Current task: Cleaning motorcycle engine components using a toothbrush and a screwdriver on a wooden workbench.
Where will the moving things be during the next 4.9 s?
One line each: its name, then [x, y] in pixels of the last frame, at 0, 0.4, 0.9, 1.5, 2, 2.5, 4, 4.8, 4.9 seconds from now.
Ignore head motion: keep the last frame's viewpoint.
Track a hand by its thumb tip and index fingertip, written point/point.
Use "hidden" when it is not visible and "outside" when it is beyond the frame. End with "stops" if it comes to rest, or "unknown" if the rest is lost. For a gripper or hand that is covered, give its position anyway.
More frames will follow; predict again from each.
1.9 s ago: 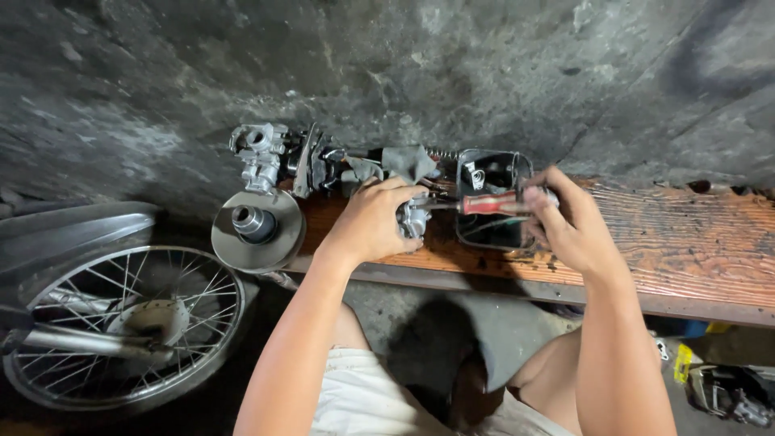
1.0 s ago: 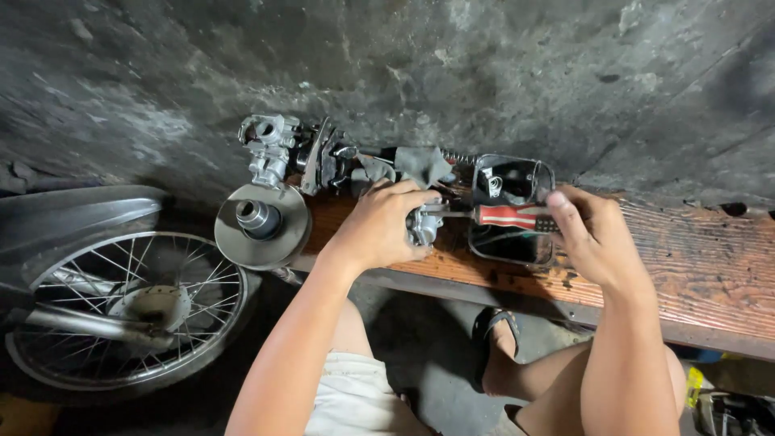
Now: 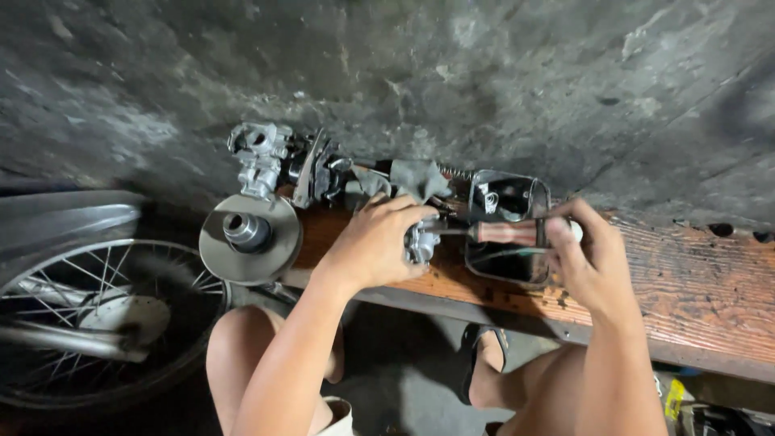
silver carburetor with round top chamber: [419, 241] [419, 240] [418, 242] [420, 243] [419, 243] [419, 240] [419, 241] [402, 239] [400, 240]
left hand: [422, 271]/[435, 215] [423, 271]/[434, 215] [422, 270]/[433, 215] [425, 264]/[437, 212] [422, 266]/[435, 213] [424, 268]/[436, 212] [422, 271]/[435, 217] [413, 273]/[424, 208] [408, 272]/[419, 209]
right hand: [558, 222]/[544, 223] [549, 242]/[533, 233] [561, 232]/[562, 209] [543, 242]/[544, 213] [550, 228]/[537, 216] [557, 227]/[541, 224] [539, 240]/[535, 240] [534, 238]/[535, 220] [551, 234]/[557, 220]

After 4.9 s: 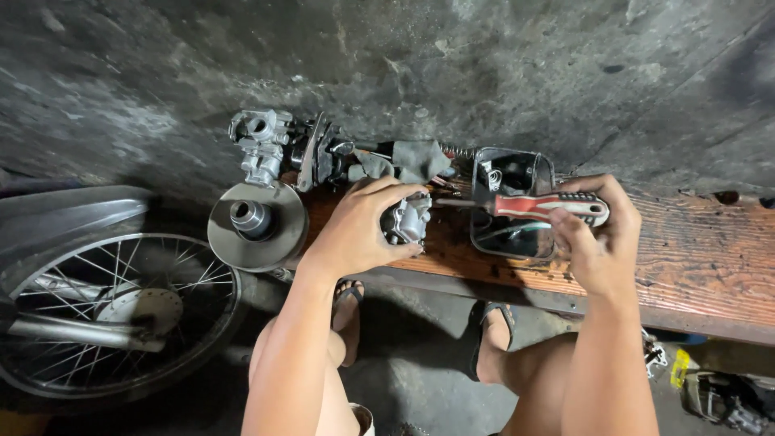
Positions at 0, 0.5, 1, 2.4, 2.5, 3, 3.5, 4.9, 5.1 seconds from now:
flag-pattern screwdriver: [522, 206] [509, 212] [507, 212] [508, 205] [506, 203] [509, 209] [508, 205] [505, 214] [506, 205]
right hand: [557, 208]/[563, 194] [536, 214]/[544, 198] [533, 212]/[541, 197] [592, 200]/[567, 163] [588, 195]/[565, 172] [573, 200]/[565, 183] [599, 195]/[574, 166] [578, 207]/[568, 191] [587, 201]/[564, 176]

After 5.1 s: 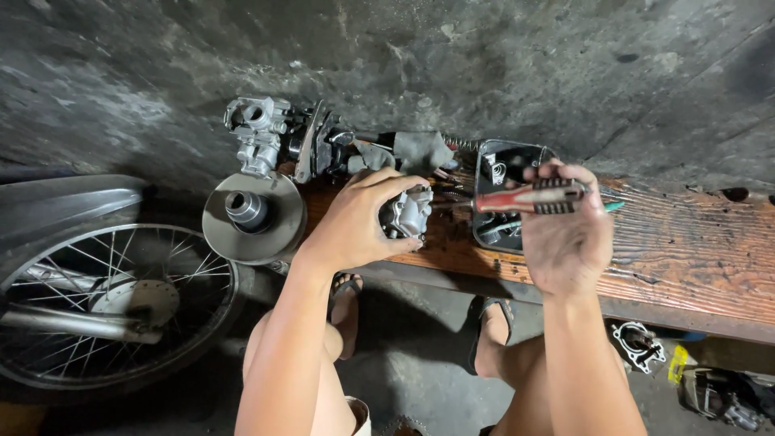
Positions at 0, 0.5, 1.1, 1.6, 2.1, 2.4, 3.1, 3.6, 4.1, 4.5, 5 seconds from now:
flag-pattern screwdriver: [509, 200] [507, 213] [512, 222] [510, 224] [510, 221] [510, 222] [511, 221] [508, 221] [508, 217] [508, 220] [509, 212]
left hand: [418, 249]/[425, 183] [415, 248]/[425, 183] [421, 251]/[437, 188] [424, 251]/[441, 189] [424, 250]/[440, 188] [422, 251]/[440, 187] [423, 252]/[439, 186] stops
right hand: [593, 197]/[569, 170] [548, 205]/[558, 194] [558, 213]/[547, 220] [556, 220]/[550, 222] [548, 225]/[552, 219] [551, 216]/[548, 216] [549, 223]/[546, 210] [550, 222]/[550, 219] [544, 226]/[553, 200] [547, 220]/[548, 219] [553, 221]/[562, 184]

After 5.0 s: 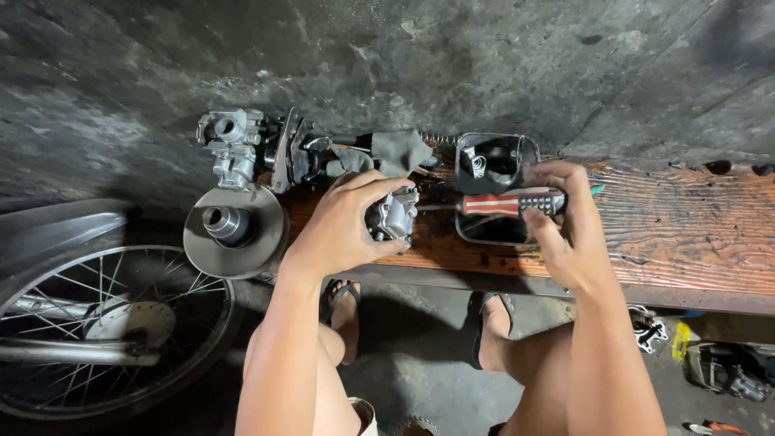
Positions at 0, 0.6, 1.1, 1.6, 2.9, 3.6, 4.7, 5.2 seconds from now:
flag-pattern screwdriver: [490, 205] [491, 207] [489, 205] [490, 209] [487, 205] [491, 200] [407, 134] [405, 145]
silver carburetor with round top chamber: [391, 216] [391, 215] [391, 215] [392, 215] [388, 215] [383, 215] [364, 214] [370, 215]
left hand: [404, 251]/[411, 185] [404, 250]/[413, 185] [404, 251]/[411, 186] [404, 251]/[413, 185] [403, 250]/[411, 184] [397, 249]/[406, 183] [384, 251]/[375, 183] [394, 250]/[382, 184]
right hand: [534, 210]/[540, 172] [533, 199]/[528, 178] [530, 208]/[536, 184] [532, 200]/[527, 206] [518, 208]/[518, 187] [535, 184]/[524, 180] [438, 145]/[441, 119] [464, 161]/[465, 141]

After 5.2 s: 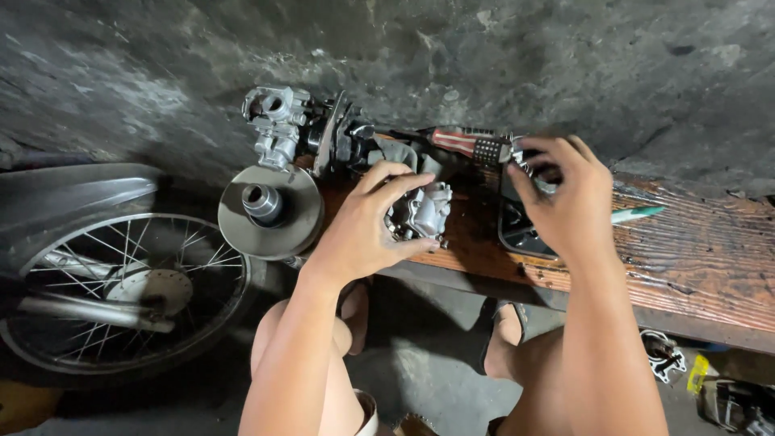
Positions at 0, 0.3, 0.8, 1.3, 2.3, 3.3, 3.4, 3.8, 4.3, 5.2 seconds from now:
silver carburetor with round top chamber: [417, 212] [413, 212] [410, 212] [406, 221] [404, 213] [408, 209] [408, 209] [397, 210] [391, 214] [407, 192]
green and white toothbrush: [624, 216] [624, 216] [624, 216] [624, 216] [624, 216] [581, 223] [583, 221] [592, 220] stops
left hand: [433, 250]/[431, 182] [436, 246]/[429, 181] [425, 212]/[418, 170] [392, 193]/[405, 164] [388, 184]/[392, 166] [438, 218]/[422, 161] [417, 270]/[426, 171] [404, 254]/[418, 182] [419, 228]/[399, 174] [414, 185]/[384, 147]
right hand: [514, 166]/[519, 145] [483, 257]/[472, 253] [419, 249]/[421, 264] [443, 224]/[428, 247] [431, 244]/[430, 226] [631, 190]/[627, 197] [651, 184]/[648, 198] [729, 217]/[723, 220] [407, 269]/[431, 219] [430, 227]/[438, 190]

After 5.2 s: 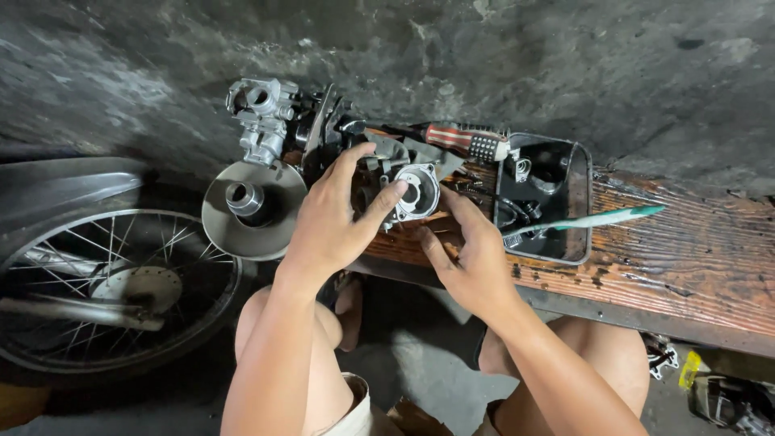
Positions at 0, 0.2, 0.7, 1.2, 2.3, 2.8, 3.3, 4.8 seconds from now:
green and white toothbrush: [587, 222] [587, 222] [578, 222] [604, 222] [618, 223] [673, 197] [645, 208] [669, 204]
round metal cup-shaped part: [549, 172] [549, 172] [549, 172] hidden [579, 160] [586, 190] [576, 192] [575, 204]
left hand: [406, 185]/[375, 144] [407, 182]/[374, 144] [407, 166]/[374, 130] [546, 179]/[560, 162] [544, 177]/[571, 143] [557, 205]/[582, 165] [560, 209]/[572, 169] [556, 213]/[575, 181]
right hand: [423, 228]/[431, 188] [483, 216]/[475, 200] [639, 184]/[638, 193] [633, 200]/[607, 206] [663, 206]/[638, 211] [734, 205]/[710, 206] [714, 205]/[685, 199] [745, 216]/[713, 205]

